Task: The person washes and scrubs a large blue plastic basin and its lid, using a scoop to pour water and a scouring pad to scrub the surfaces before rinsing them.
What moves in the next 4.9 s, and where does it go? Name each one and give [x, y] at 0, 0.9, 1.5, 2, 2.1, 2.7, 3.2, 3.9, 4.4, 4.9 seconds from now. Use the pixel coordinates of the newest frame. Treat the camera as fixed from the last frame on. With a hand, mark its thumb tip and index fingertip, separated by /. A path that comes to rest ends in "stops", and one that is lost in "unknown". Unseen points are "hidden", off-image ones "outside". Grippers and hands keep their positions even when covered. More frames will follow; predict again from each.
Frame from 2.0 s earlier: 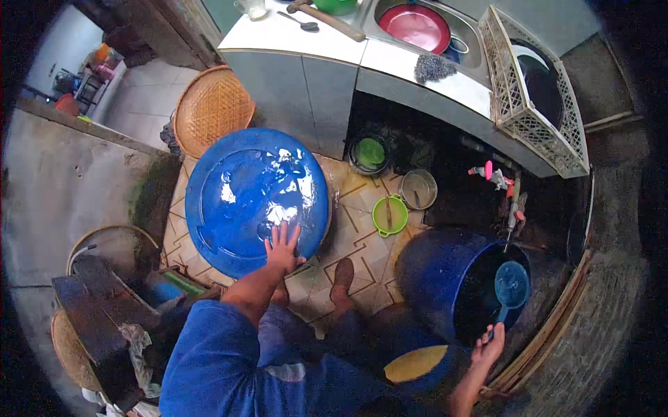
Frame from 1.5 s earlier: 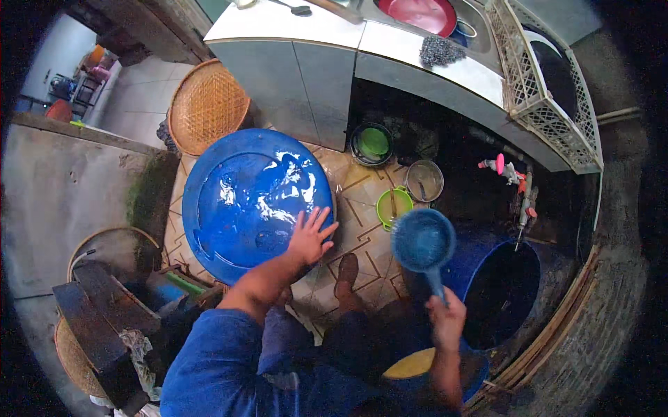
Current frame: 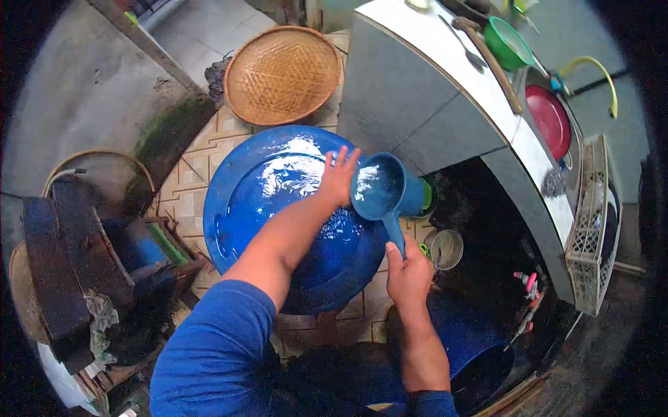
large blue plastic barrel: [295, 219] [292, 223] [290, 224] [285, 221] [282, 222] [279, 220] [285, 207] [280, 203] [291, 202] [281, 202]
blue water scoop with handle: [386, 189] [303, 115] [283, 118] [227, 168] [218, 175] [204, 200] [211, 179] [186, 168] [411, 246] [396, 253]
left hand: [358, 187]/[363, 161] [292, 143]/[277, 121] [293, 149]/[283, 121] [233, 237]/[209, 224] [233, 238]/[211, 225] [239, 237]/[213, 221] [243, 224]/[219, 212] [241, 190]/[221, 170] [232, 196]/[209, 178] [213, 215]/[194, 203]
right hand: [390, 245]/[396, 234] [317, 160]/[329, 151] [301, 161]/[311, 149] [257, 208]/[264, 195] [247, 214]/[253, 201] [234, 240]/[239, 221] [238, 224]/[244, 204] [227, 225]/[223, 208] [369, 281]/[382, 277] [358, 262]/[365, 262]

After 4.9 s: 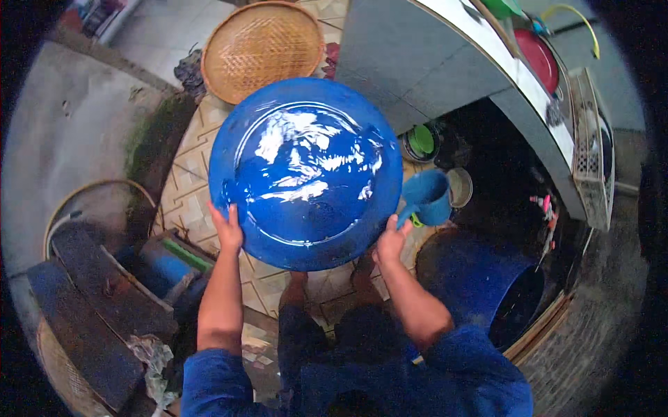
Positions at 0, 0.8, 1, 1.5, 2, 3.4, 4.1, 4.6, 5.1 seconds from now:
large blue plastic barrel: [305, 173] [308, 171] [301, 171] [314, 175] [323, 173] [324, 165] [308, 166] stops
blue water scoop with handle: [427, 198] [543, 292] [513, 303] [507, 288] [543, 293] [467, 194] [430, 161] [505, 112] [557, 89]
left hand: [234, 206]/[210, 199] [319, 244]/[287, 241] [316, 246]/[288, 235] [349, 237]/[337, 211] [381, 229]/[389, 204] [396, 207]/[401, 183] [384, 170]/[382, 142] [312, 192]/[296, 166] [268, 200]/[235, 196]
right hand: [394, 214]/[399, 212] [502, 313]/[506, 313] [490, 317]/[496, 316] [494, 311]/[491, 310] [518, 341]/[519, 334] [457, 246]/[460, 235] [427, 227]/[432, 213] [484, 198]/[491, 187] [568, 138]/[559, 126]

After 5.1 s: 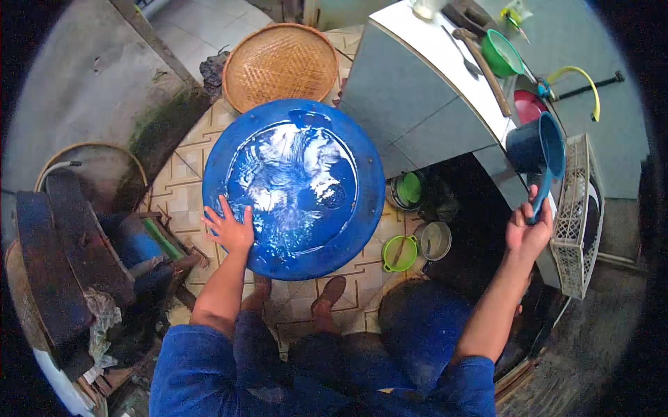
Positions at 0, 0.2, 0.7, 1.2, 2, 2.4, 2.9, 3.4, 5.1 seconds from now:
large blue plastic barrel: [292, 189] [291, 190] [290, 187] [286, 187] [297, 190] [288, 192] [228, 193] [229, 182] [278, 217]
left hand: [247, 209]/[218, 197] [246, 209]/[217, 198] [251, 212]/[219, 199] [255, 216]/[222, 204] [258, 216]/[226, 204] [250, 216]/[219, 205] [175, 211]/[162, 201] [212, 232]/[187, 198] [191, 207]/[179, 200]
right hand: [546, 198]/[539, 186] [555, 196]/[540, 183] [277, 254]/[281, 224] [334, 135]/[358, 122] [398, 169]/[390, 177] [391, 203]/[381, 206] [268, 254]/[304, 221] [211, 239]/[244, 208] [367, 234]/[363, 243]

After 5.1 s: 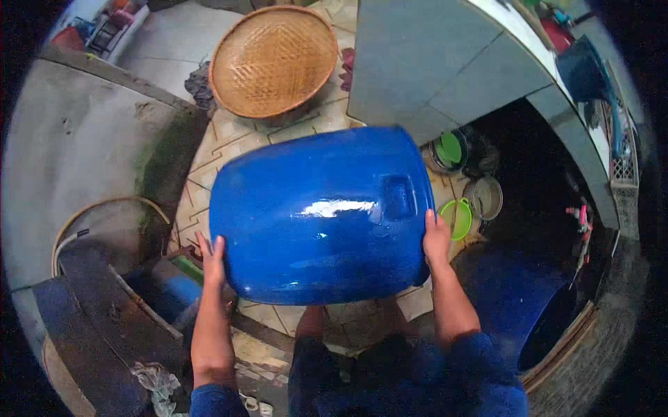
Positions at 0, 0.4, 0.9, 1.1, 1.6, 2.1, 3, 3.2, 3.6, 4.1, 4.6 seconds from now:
large blue plastic barrel: [322, 219] [322, 221] [401, 258] [435, 287] [474, 371] outside hidden hidden hidden hidden [593, 373]
left hand: [219, 237]/[204, 231] [213, 249]/[229, 246] [233, 283]/[264, 276] [236, 286]/[277, 291] [243, 333]/[281, 329] [287, 380]/[330, 371] outside/[536, 405] [556, 387]/[552, 384] [577, 343]/[558, 356] [558, 344]/[543, 365] [548, 339]/[535, 358]
right hand: [426, 210]/[422, 220] [417, 221]/[417, 228] [472, 375]/[480, 367] outside unknown

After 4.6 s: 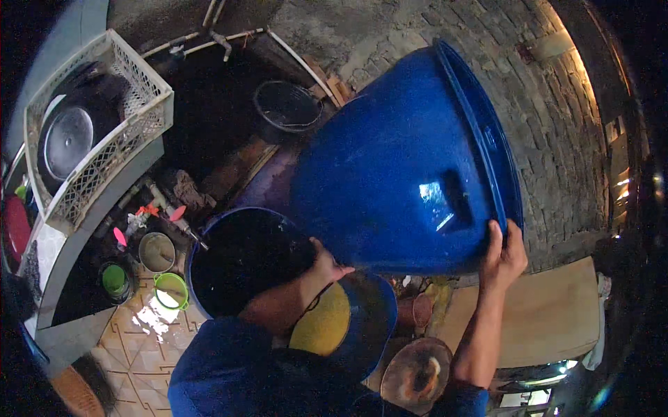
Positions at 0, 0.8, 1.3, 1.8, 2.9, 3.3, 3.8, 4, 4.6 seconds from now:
large blue plastic barrel: [409, 172] [363, 190] [354, 189] [355, 189] [347, 179] [352, 182] [358, 187] [354, 185] [343, 177]
left hand: [315, 238]/[342, 245] [321, 215]/[307, 204] [347, 212]/[319, 185] [331, 215]/[315, 181] [335, 216]/[308, 188] [261, 235]/[245, 211] [211, 227]/[201, 204] [230, 173]/[219, 157] [239, 117]/[226, 106]
right hand: [495, 225]/[505, 222] [340, 235]/[347, 234] [339, 231]/[345, 233] [329, 236]/[334, 230] [339, 228]/[345, 226] [336, 220]/[342, 217] [333, 219]/[341, 215] [336, 217]/[342, 220] [349, 227]/[350, 231]

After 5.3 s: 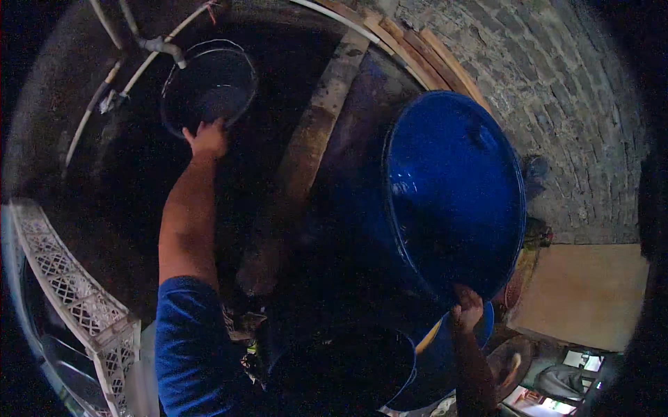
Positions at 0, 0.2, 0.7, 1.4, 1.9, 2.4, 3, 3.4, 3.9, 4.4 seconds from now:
large blue plastic barrel: [433, 203] [429, 203] [434, 204] [449, 204] [443, 207] [445, 213] stops
black bucket with wire handle: [210, 92] [207, 95] [232, 154] [287, 247] [288, 276] stops
left hand: [223, 132]/[217, 119] [218, 128]/[212, 123] [232, 125]/[209, 132] [291, 296]/[288, 282] [295, 365]/[285, 346] outside outside outside outside outside
right hand: [450, 303]/[457, 286] [451, 300]/[456, 284] [448, 293]/[453, 280] [445, 280]/[452, 274] [441, 274]/[448, 262] [402, 311]/[430, 291] [366, 372]/[376, 355] [367, 373]/[376, 357] [345, 384]/[356, 368] [320, 398]/[326, 385]

